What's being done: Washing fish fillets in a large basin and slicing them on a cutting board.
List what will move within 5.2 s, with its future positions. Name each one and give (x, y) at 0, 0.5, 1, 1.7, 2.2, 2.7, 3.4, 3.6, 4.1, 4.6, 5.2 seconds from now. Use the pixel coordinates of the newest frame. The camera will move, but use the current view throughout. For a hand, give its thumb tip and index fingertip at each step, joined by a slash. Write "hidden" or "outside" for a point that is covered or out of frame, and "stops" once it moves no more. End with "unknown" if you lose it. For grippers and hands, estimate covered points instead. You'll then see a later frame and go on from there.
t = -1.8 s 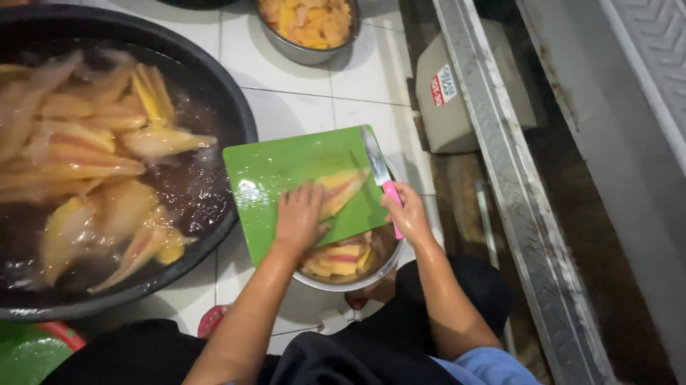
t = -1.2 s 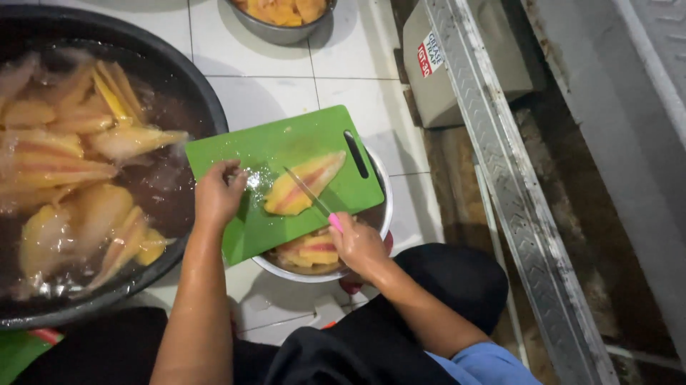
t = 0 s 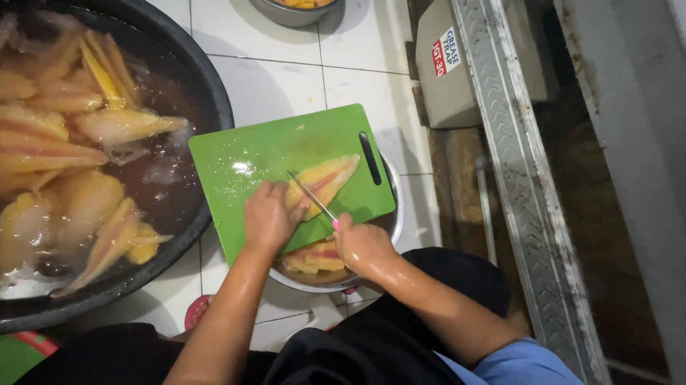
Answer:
pink-handled knife: (329, 215) (336, 229) (324, 216) (331, 225) (349, 212) (347, 206) (338, 194) (347, 206) (403, 207) (404, 212) (355, 201)
yellow fish fillet with pink stripe: (319, 185) (319, 186) (320, 189) (322, 192) (321, 180) (325, 179) (327, 172) (327, 176) (334, 174) (359, 249) (339, 253)
left hand: (307, 204)/(286, 189) (306, 205)/(286, 189) (307, 209)/(289, 191) (307, 211)/(289, 191) (314, 236)/(300, 220) (312, 192)/(297, 170) (321, 185)/(308, 171) (321, 189)/(306, 172) (345, 202)/(342, 176) (359, 255)/(364, 238) outside
right hand: (336, 235)/(349, 233) (340, 245)/(351, 242) (330, 238)/(340, 235) (336, 244)/(346, 239) (349, 235)/(359, 230) (350, 222)/(363, 220) (343, 209)/(352, 205) (352, 221)/(362, 214) (402, 220)/(404, 223) (403, 222)/(407, 224) (362, 218)/(365, 207)

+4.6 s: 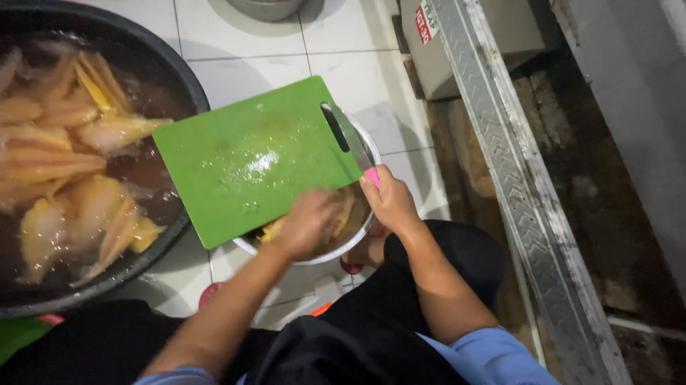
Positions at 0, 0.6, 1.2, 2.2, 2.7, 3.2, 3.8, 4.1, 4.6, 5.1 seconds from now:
pink-handled knife: (367, 169) (317, 164) (272, 117) (269, 115) (272, 116) (273, 112) (278, 111) (279, 119) (272, 119) (274, 124)
yellow fish fillet with pink stripe: (337, 216) (311, 223) stops
narrow pink and yellow fish fillet: (115, 238) (115, 238) (116, 222) (91, 226) (91, 226) (148, 184) hidden hidden hidden (158, 152)
pale yellow fish fillet: (42, 235) (42, 235) (42, 235) (41, 218) (69, 219) (126, 203) (126, 177) (125, 186) stops
left hand: (334, 221)/(337, 203) outside (141, 245)/(122, 229) (67, 223)/(64, 225) (67, 221)/(42, 229) (150, 225)/(137, 213) (166, 169)/(169, 159) (181, 149)/(187, 151) (175, 174)/(177, 171) (202, 200)/(195, 193)
right hand: (365, 178)/(373, 182) (326, 181)/(329, 170) (278, 133)/(284, 122) (277, 130)/(279, 121) (280, 131)/(280, 123) (277, 127)/(283, 118) (281, 130)/(288, 120) (281, 133)/(287, 122) (275, 132)/(281, 122) (276, 134)/(283, 126)

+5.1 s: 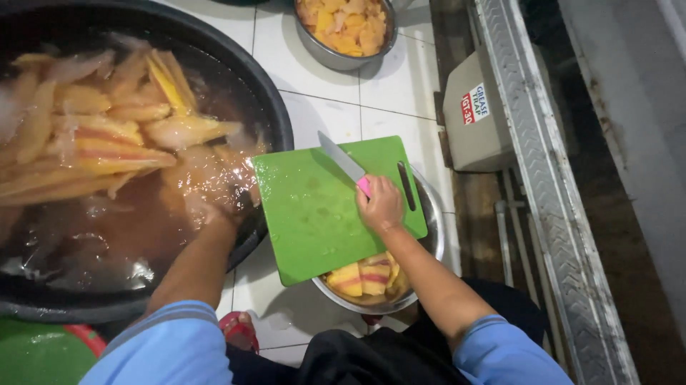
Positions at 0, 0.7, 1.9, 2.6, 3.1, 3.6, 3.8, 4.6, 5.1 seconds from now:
pink-handled knife: (359, 178) (361, 175) (361, 177) (408, 211) (397, 242) (390, 236) (386, 233) (406, 185) (411, 220)
small yellow fish fillet: hidden (214, 211) hidden (279, 189) (350, 205) (369, 205) (372, 209) (366, 206) (357, 228)
left hand: (244, 226)/(236, 216) (205, 228)/(205, 218) (205, 214)/(206, 213) (282, 192)/(269, 186) (328, 212)/(322, 192) (358, 229)/(351, 200) (358, 229)/(351, 205) (357, 245)/(348, 225) (267, 257)/(249, 230)
right hand: (359, 187)/(367, 181) (363, 187)/(370, 181) (361, 188)/(369, 181) (404, 232)/(404, 216) (402, 263)/(406, 243) (396, 265)/(391, 236) (392, 257)/(388, 229) (415, 197)/(414, 187) (421, 223)/(422, 224)

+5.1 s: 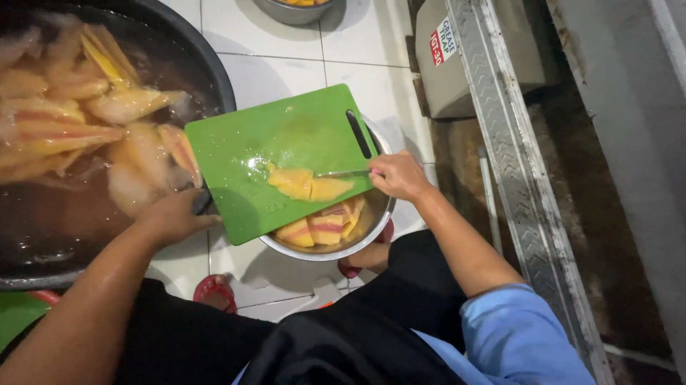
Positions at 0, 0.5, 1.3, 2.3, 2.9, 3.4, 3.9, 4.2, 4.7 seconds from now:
pink-handled knife: (362, 171) (333, 167) (353, 222) (332, 204) (335, 200) (318, 161) (300, 132) (314, 144) (314, 144)
small yellow fish fillet: (307, 185) (298, 197) (297, 238) (293, 230) (293, 230) hidden hidden hidden hidden
left hand: (216, 222)/(200, 198) (224, 230)/(200, 207) (221, 224)/(198, 199) (197, 221)/(179, 183) (191, 222)/(176, 185) (64, 197)/(37, 192) (23, 258)/(18, 273) (31, 257)/(23, 267) (30, 261)/outside
right hand: (372, 174)/(374, 174) (342, 174)/(344, 168) (359, 229)/(361, 217) (344, 223)/(353, 214) (350, 212)/(343, 196) (337, 180)/(330, 156) (315, 147)/(308, 123) (142, 182)/(119, 166) (76, 260)/(92, 248)

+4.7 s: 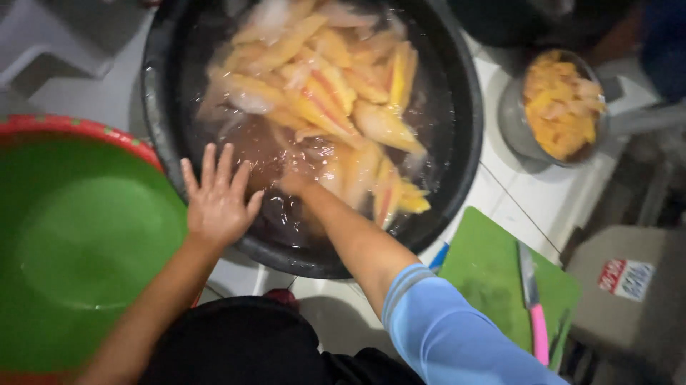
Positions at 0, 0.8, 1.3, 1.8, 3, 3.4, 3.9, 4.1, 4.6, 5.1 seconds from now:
green cutting board: (504, 294) (504, 294) (504, 294) (504, 294) (501, 314) (489, 304) (480, 290) (489, 296) stops
long red-striped fish fillet: hidden hidden hidden (271, 169) (499, 303) (488, 340) (486, 346) stops
long red-striped fish fillet: hidden hidden hidden hidden (515, 344) (534, 338) (503, 311) (510, 309) (492, 287) (491, 288)
left hand: (258, 192)/(246, 164) (261, 195)/(248, 166) (260, 192)/(248, 165) (257, 194)/(249, 173) (459, 301)/(478, 268) (460, 299)/(458, 288) (431, 267)/(433, 261) (450, 280)/(470, 262) (469, 278)/(467, 262) (467, 275)/(467, 259)
right hand: (251, 191)/(261, 187) (291, 207)/(287, 199) (260, 188)/(250, 177) (283, 187)/(289, 188) (503, 321)/(508, 311) (497, 355)/(500, 353) (497, 329)/(512, 312) (504, 325)/(512, 306) (498, 302)/(505, 283) (531, 310)/(542, 294)

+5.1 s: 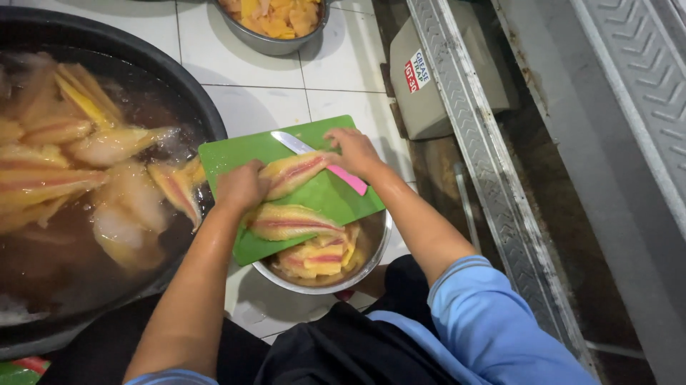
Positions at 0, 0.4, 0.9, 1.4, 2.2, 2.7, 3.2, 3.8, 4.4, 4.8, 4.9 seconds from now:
pink-handled knife: (322, 163) (332, 157) (313, 179) (360, 160) (394, 164) (353, 185) (351, 209) (347, 209) (333, 199) (374, 195) (380, 177)
long red-striped fish fillet: (290, 222) (290, 222) (290, 222) (292, 211) (287, 211) (318, 192) (318, 192) (317, 190) stops
long red-striped fish fillet: (292, 173) (285, 175) (283, 173) (288, 167) (288, 167) (291, 160) (278, 146) stops
left hand: (266, 182)/(262, 171) (224, 167)/(216, 155) (251, 182)/(244, 170) (312, 232)/(315, 206) (332, 204)/(332, 193) (293, 172)/(285, 151) (272, 158)/(264, 145) (305, 191)/(293, 176) (315, 204)/(302, 186) (324, 204)/(310, 168) (328, 205)/(319, 169)
right hand: (325, 161)/(327, 143) (352, 175)/(351, 156) (322, 201)/(320, 190) (353, 186)/(357, 173) (382, 191)/(387, 175) (357, 207)/(349, 194) (357, 227)/(353, 210) (352, 225)/(358, 223) (335, 216)/(345, 213) (370, 211)/(375, 212) (373, 191)/(375, 194)

